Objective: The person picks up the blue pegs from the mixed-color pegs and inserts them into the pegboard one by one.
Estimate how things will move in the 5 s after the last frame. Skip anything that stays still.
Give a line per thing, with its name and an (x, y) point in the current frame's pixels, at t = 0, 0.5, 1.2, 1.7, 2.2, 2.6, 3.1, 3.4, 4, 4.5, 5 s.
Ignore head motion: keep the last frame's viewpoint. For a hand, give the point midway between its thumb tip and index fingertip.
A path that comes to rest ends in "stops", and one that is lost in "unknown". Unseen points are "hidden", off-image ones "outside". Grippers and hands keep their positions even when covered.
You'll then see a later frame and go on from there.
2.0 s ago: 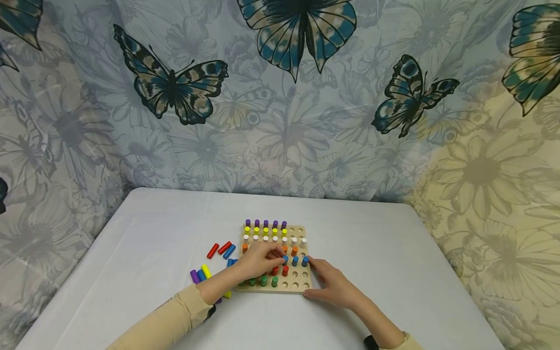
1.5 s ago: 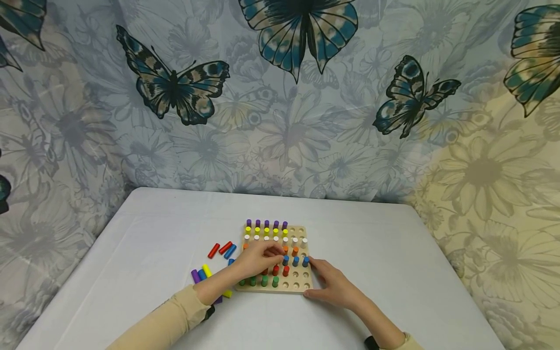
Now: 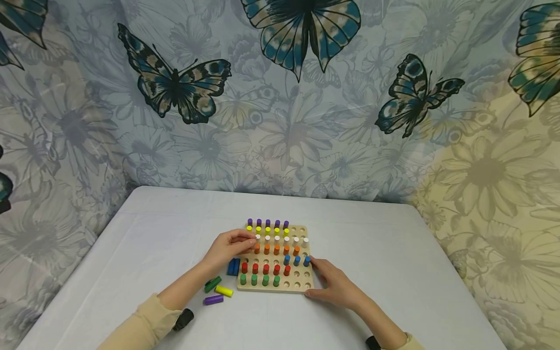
blue peg: (231, 252) (231, 252) (231, 252) (233, 247) (233, 247) (233, 247) (233, 247) (233, 246) (236, 241) (239, 237) (248, 235)
left hand: (262, 241) (249, 239) (239, 243) (243, 247) (243, 249) (244, 249) (243, 249) (243, 248) (244, 242) (247, 237) (255, 235)

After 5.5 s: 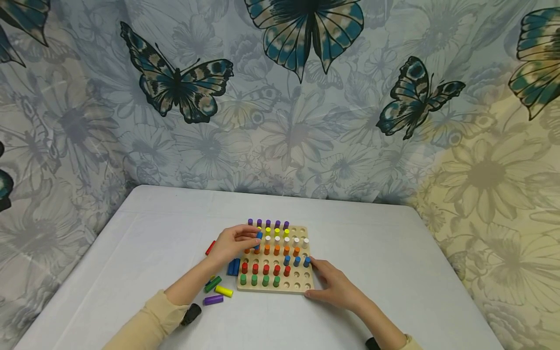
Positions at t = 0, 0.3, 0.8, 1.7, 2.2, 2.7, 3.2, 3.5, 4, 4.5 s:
blue peg: (259, 236) (265, 238) (274, 245) (277, 255) (278, 257) stops
left hand: (267, 236) (274, 239) (282, 246) (285, 258) (286, 259) (287, 260) (285, 258) (282, 254) (273, 245) (262, 244)

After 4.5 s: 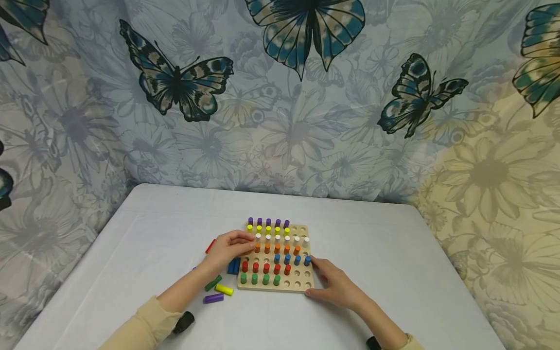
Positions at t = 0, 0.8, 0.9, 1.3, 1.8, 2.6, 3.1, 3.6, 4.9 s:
left hand: (262, 243) (241, 245) (240, 246) (236, 254) (238, 259) (241, 262) (240, 265) (238, 265) (239, 260)

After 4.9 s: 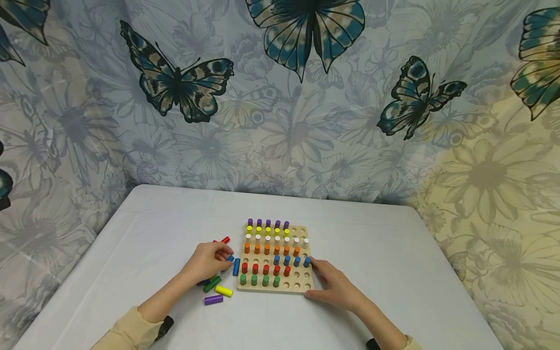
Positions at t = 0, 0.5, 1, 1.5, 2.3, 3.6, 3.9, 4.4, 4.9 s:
blue peg: (230, 259) (232, 256) (237, 252) (246, 249) (260, 250) (266, 255) stops
left hand: (239, 261) (240, 257) (246, 254) (255, 249) (269, 252) (274, 258) (274, 258) (275, 259) (272, 255)

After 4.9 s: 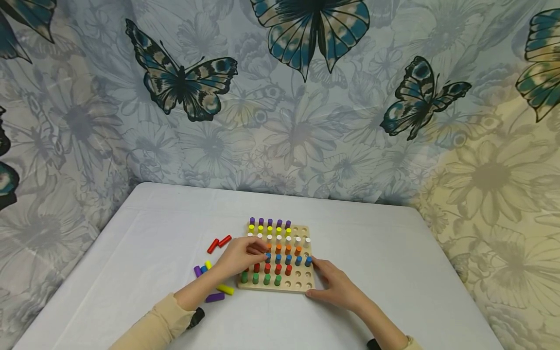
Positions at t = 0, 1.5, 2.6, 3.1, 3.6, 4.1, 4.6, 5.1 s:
blue peg: (237, 268) (237, 268) (238, 264) (238, 262) (237, 261) (236, 259) (236, 257) (239, 252)
left hand: (274, 254) (247, 252) (248, 262) (247, 264) (247, 264) (246, 262) (246, 259) (247, 253)

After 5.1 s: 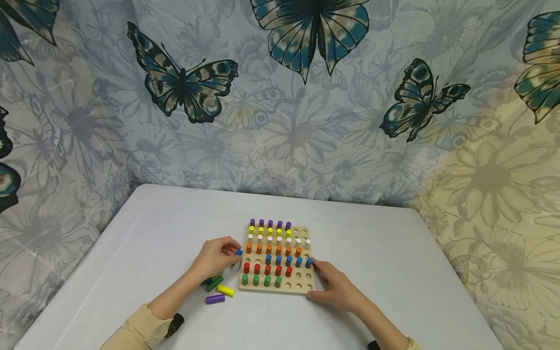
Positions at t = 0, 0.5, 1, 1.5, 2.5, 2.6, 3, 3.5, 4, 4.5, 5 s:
blue peg: (239, 253) (242, 248) (247, 246) (255, 248) (258, 253) (257, 253) (258, 254) stops
left hand: (248, 254) (251, 249) (257, 248) (263, 250) (267, 255) (267, 256) (267, 256) (267, 259) (266, 258) (264, 255) (258, 251)

